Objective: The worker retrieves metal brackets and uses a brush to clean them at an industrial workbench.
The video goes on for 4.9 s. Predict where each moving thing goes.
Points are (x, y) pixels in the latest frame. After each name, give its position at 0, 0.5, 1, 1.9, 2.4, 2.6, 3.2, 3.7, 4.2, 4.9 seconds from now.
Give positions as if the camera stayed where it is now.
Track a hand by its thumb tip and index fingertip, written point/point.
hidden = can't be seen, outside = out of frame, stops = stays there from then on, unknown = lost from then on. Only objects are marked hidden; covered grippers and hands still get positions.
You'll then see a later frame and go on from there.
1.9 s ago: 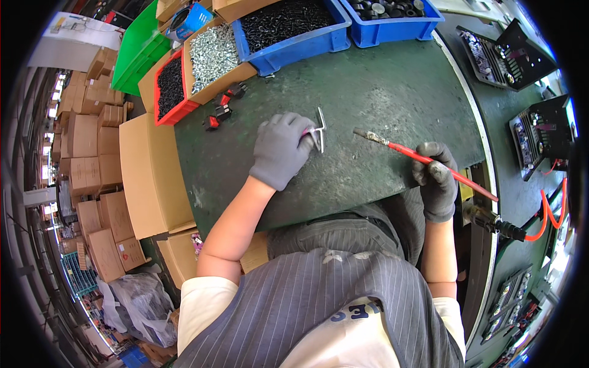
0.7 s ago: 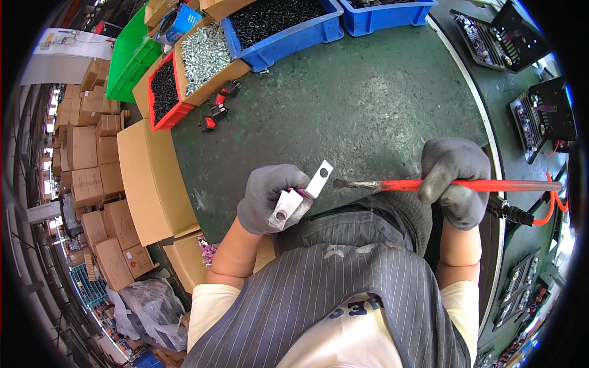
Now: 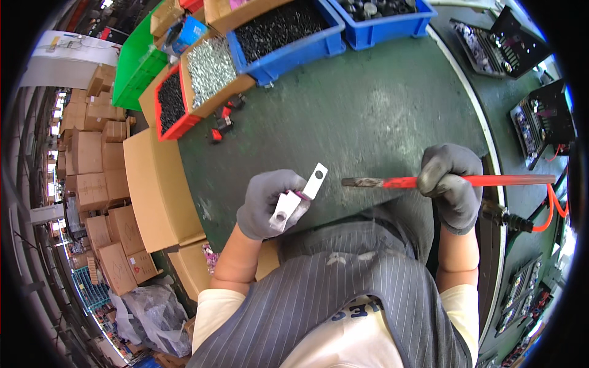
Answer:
red-handled brush: (446, 181) (430, 156) (440, 143) (452, 111) (455, 104) (452, 106) (455, 114) (452, 114) (443, 122) (438, 127)
few pink-sleeved metal brackets: (297, 197) (232, 1) hidden hidden hidden hidden hidden hidden hidden hidden
handful of pink-sleeved metal brackets: hidden hidden hidden hidden hidden hidden (245, 261) (245, 264) (227, 282) (200, 285)
left hand: (310, 200)/(303, 193) (234, 0)/outside (157, 102)/(153, 93) (235, 260)/(225, 271) (244, 260)/(230, 266) (243, 258)/(229, 266) (242, 261)/(235, 263) (245, 263)/(237, 265) (227, 281)/(225, 280) (200, 287)/(199, 282)
right hand: (447, 190)/(432, 186) (430, 154)/(418, 150) (450, 138)/(437, 134) (461, 104)/(443, 95) (460, 97)/(443, 90) (459, 101)/(441, 95) (458, 105)/(440, 99) (458, 106)/(442, 97) (451, 113)/(432, 106) (449, 122)/(428, 110)

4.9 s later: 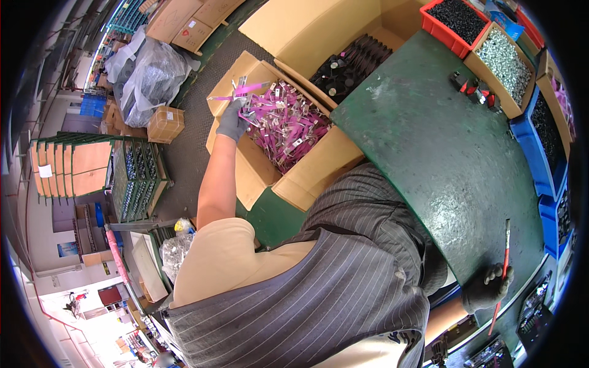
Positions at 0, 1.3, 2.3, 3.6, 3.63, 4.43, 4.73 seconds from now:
red-handled brush: (503, 276) (502, 275) hidden hidden hidden (537, 226) (529, 235)
handful of pink-sleeved metal brackets: (243, 98) (515, 177) stops
bunch of pink-sleeved metal brackets: hidden hidden (474, 127) (473, 118) (473, 118) (494, 158) (499, 180)
left hand: (242, 100)/(247, 95) (523, 163)/(518, 132) (474, 125)/(477, 131) (471, 123)/(478, 123) (470, 121)/(475, 122) (490, 160)/(489, 159) (496, 178)/(490, 180)
right hand: (508, 284)/(513, 264) (503, 288)/(508, 275) unknown

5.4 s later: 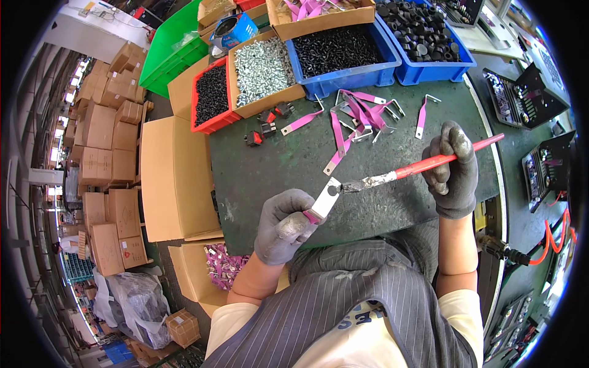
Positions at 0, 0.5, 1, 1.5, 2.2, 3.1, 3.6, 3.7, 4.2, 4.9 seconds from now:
red-handled brush: (423, 166) (425, 176) (443, 163) (431, 165) (423, 185) (442, 182) (440, 185) (435, 193) (432, 209) (442, 187)
bunch of pink-sleeved metal brackets: (319, 206) (325, 209) (290, 131) (313, 152) (323, 204) (329, 120) (326, 158) (328, 170) (335, 185) (331, 177)
left hand: (305, 220)/(317, 213) (307, 222)/(319, 215) (302, 135)/(298, 126) (317, 160)/(319, 151) (318, 219)/(325, 208) (341, 129)/(325, 120) (328, 165)/(332, 155) (331, 178)/(337, 168) (336, 192)/(341, 182) (331, 179)/(328, 162)
right hand: (460, 132)/(453, 151) (457, 135)/(451, 158) (464, 148)/(460, 163) (462, 148)/(454, 164) (467, 162)/(456, 178) (465, 170)/(458, 179) (474, 165)/(462, 179) (476, 172)/(462, 187) (474, 192)/(463, 203) (471, 171)/(461, 186)

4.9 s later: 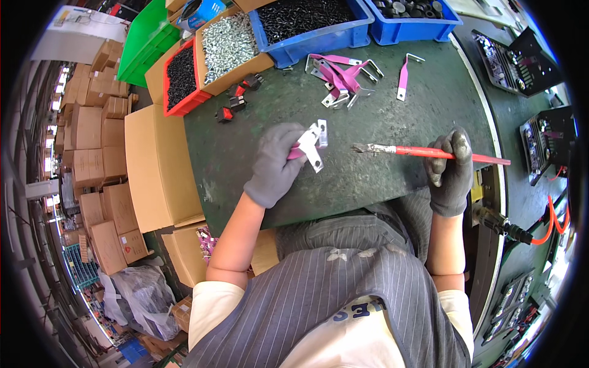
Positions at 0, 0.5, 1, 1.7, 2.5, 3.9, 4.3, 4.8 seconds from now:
red-handled brush: (431, 153) (429, 175) (438, 173) (442, 151) (440, 191) (444, 154) (435, 167) (445, 187)
bunch of pink-sleeved metal brackets: (307, 147) (304, 189) (283, 147) (321, 87) (304, 141) (301, 99) (299, 172) (303, 177)
left hand: (307, 149)/(303, 131) (305, 203)/(314, 184) (304, 164)/(292, 138) (318, 94)/(319, 73) (313, 156)/(317, 139) (325, 109)/(325, 89) (300, 193)/(313, 169) (300, 199)/(313, 176)
right hand: (463, 135)/(453, 152) (461, 161)/(452, 170) (466, 156)/(456, 164) (468, 141)/(459, 153) (472, 187)/(461, 189) (477, 151)/(456, 153) (484, 165)/(453, 173) (486, 183)/(457, 188)

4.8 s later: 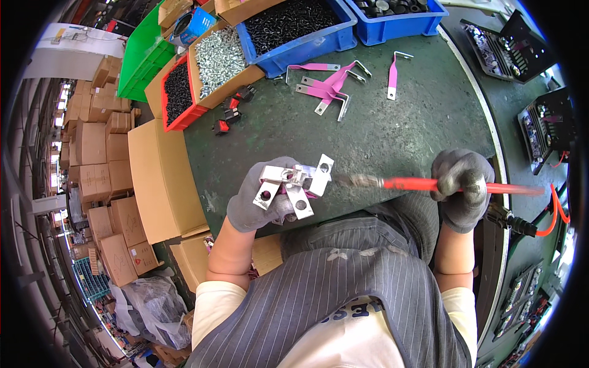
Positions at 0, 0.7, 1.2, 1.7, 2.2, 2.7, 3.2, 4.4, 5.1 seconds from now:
red-handled brush: (437, 185) (442, 149) (443, 147) (420, 185) (432, 180) (438, 155) (439, 153) (417, 187) (447, 183)
bunch of pink-sleeved metal brackets: (293, 184) (324, 98) (301, 94) (284, 155) (287, 155) (313, 86) (332, 83) (309, 163) (307, 185)
left hand: (289, 206)/(304, 182) (319, 102)/(321, 87) (305, 108)/(307, 91) (299, 170)/(300, 136) (308, 172)/(306, 137) (324, 99)/(323, 83) (336, 101)/(323, 85) (323, 182)/(320, 161) (306, 199)/(312, 179)
right hand: (479, 178)/(451, 184) (470, 139)/(455, 144) (476, 139)/(458, 144) (473, 169)/(442, 188) (477, 153)/(455, 180) (469, 141)/(454, 152) (468, 141)/(456, 150) (469, 178)/(441, 195) (508, 166)/(482, 194)

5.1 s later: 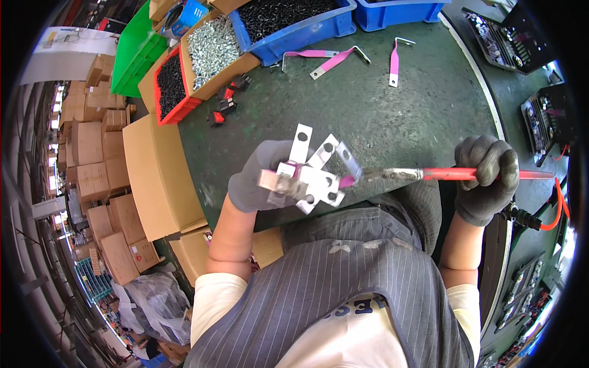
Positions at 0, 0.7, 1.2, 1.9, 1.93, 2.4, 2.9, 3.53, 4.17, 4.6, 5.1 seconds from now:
red-handled brush: (453, 174) (451, 176) (459, 136) (451, 133) (451, 133) (453, 128) (468, 146) (462, 180) (469, 180) (475, 137) (456, 130)
bunch of pink-sleeved metal brackets: (306, 177) (293, 194) (270, 137) (330, 51) (331, 52) (341, 62) (305, 148) (295, 184) (297, 185) (286, 147) outside
left hand: (306, 191)/(311, 170) (296, 197)/(301, 188) (271, 160)/(290, 127) (337, 68)/(324, 54) (337, 68)/(324, 54) (330, 72)/(326, 58) (327, 158)/(328, 139) (308, 206)/(312, 180) (309, 208)/(314, 180) (305, 166)/(304, 140) outside
right hand: (515, 157)/(489, 185) (505, 173)/(472, 186) (486, 126)/(465, 137) (476, 122)/(458, 130) (476, 121)/(459, 129) (479, 120)/(463, 125) (516, 137)/(491, 150) (525, 189)/(483, 195) (524, 178)/(485, 190) (513, 126)/(490, 143) (479, 118)/(466, 128)

